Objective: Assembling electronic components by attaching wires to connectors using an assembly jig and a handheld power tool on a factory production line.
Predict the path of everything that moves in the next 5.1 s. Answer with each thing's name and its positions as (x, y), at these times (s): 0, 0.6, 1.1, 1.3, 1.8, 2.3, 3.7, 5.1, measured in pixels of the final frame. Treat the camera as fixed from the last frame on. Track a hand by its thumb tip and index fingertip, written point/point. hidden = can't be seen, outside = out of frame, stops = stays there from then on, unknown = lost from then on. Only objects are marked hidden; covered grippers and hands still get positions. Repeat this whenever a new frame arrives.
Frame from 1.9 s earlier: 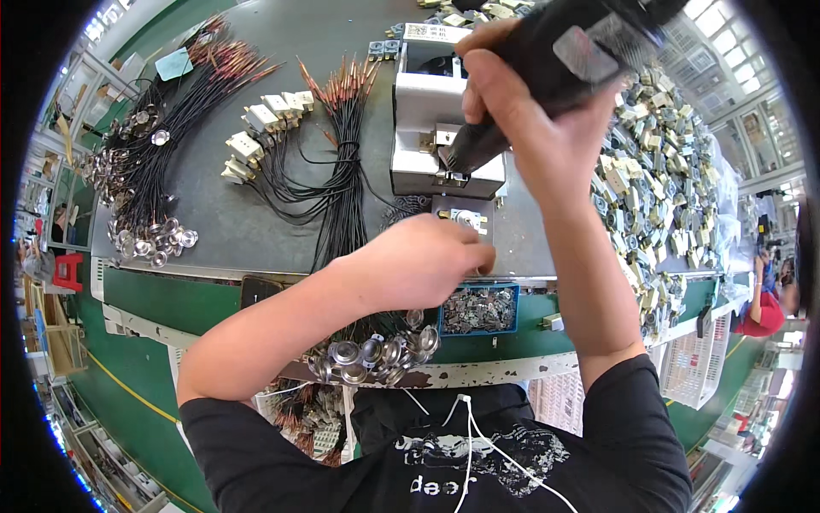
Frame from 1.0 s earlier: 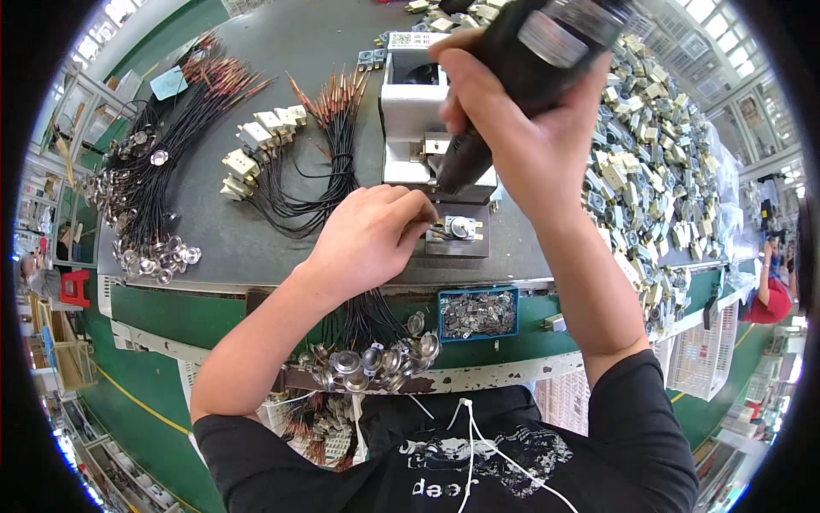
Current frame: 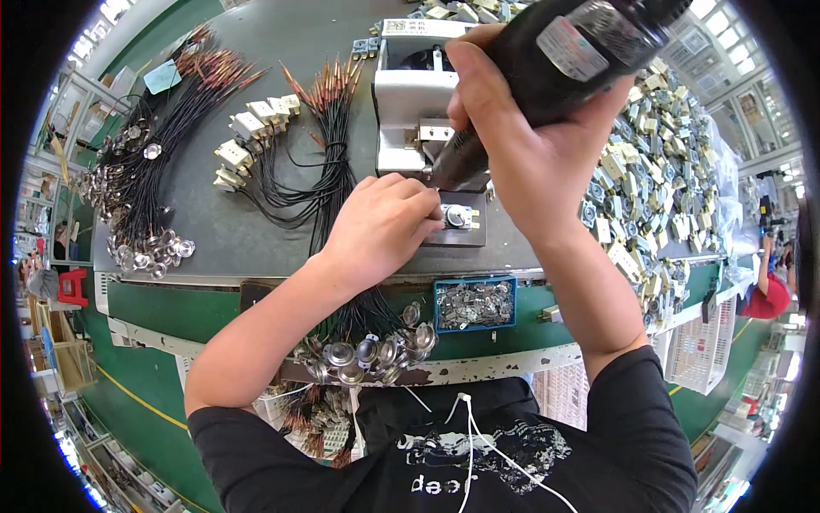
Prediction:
black electric screwdriver: (545, 71) (554, 118) (528, 112) (491, 95) (504, 114) (619, 96) (550, 89) (550, 89)
grey and cream switch block: hidden hidden hidden hidden hidden hidden (522, 162) (449, 213)
left hand: (433, 225)/(428, 217) (426, 233)/(429, 226) (428, 235)/(426, 226) (435, 227)/(427, 206) (434, 228)/(428, 205) (440, 241)/(460, 214) (379, 241)/(379, 224) (336, 189)/(337, 172)
right hand: (459, 63)/(499, 34) (468, 100)/(516, 47) (453, 103)/(516, 23) (428, 111)/(468, 25) (422, 147)/(434, 123) (575, 63)/(619, 42) (517, 173)/(508, 145) (468, 229)/(457, 217)

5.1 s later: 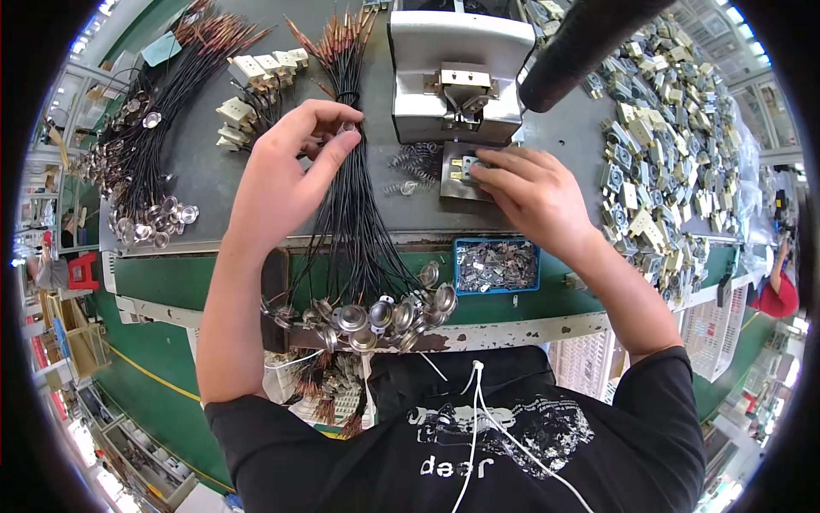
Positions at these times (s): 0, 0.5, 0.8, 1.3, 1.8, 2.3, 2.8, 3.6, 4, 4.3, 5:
black wire with round metal disc: hidden (425, 239) (461, 206) (459, 254) (503, 234) (518, 235) (549, 206) (533, 162) (515, 168) (502, 176) (486, 204)
small coil spring: (346, 128) (366, 167) (378, 192) (399, 233) (409, 148) hidden hidden hidden hidden hidden hidden
left hand: (349, 139)/(349, 122) (329, 178)/(325, 162) (368, 236)/(377, 228) (376, 219)/(386, 210) (401, 151)/(399, 135) (470, 178)/(468, 167) (475, 207)/(495, 189) (453, 188)/(453, 174) (454, 201)/(466, 187) (429, 197)/(444, 186) (461, 219)/(437, 199)
right hand: (492, 186)/(481, 172) (430, 251)/(433, 237) (463, 222)/(452, 193) (410, 267)/(398, 238) (497, 186)/(477, 147) (509, 248)/(499, 219) (540, 215)/(534, 179) (532, 178)/(529, 136) (529, 159)/(517, 154) (492, 203)/(483, 180) (491, 220)/(469, 193)

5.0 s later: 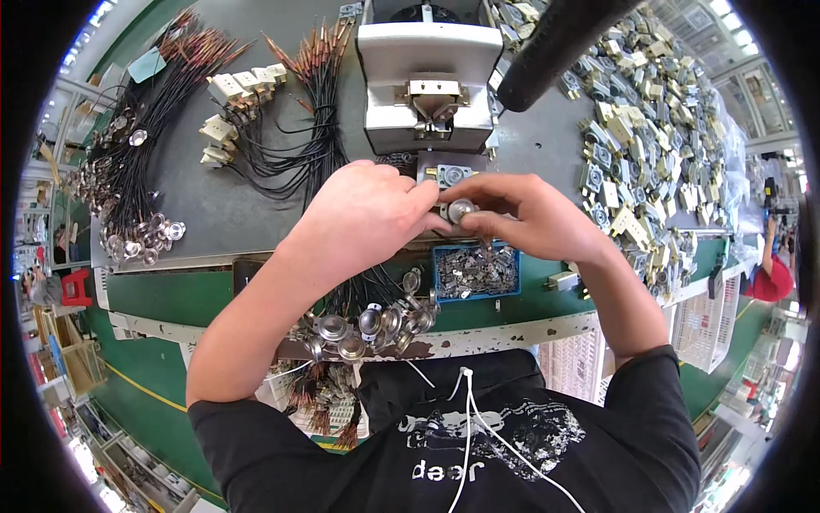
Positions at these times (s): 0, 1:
black wire with round metal disc: (461, 210) (455, 177)
left hand: (436, 226)/(411, 208) (443, 198)/(449, 167)
right hand: (466, 226)/(444, 200) (624, 39)/(684, 9)

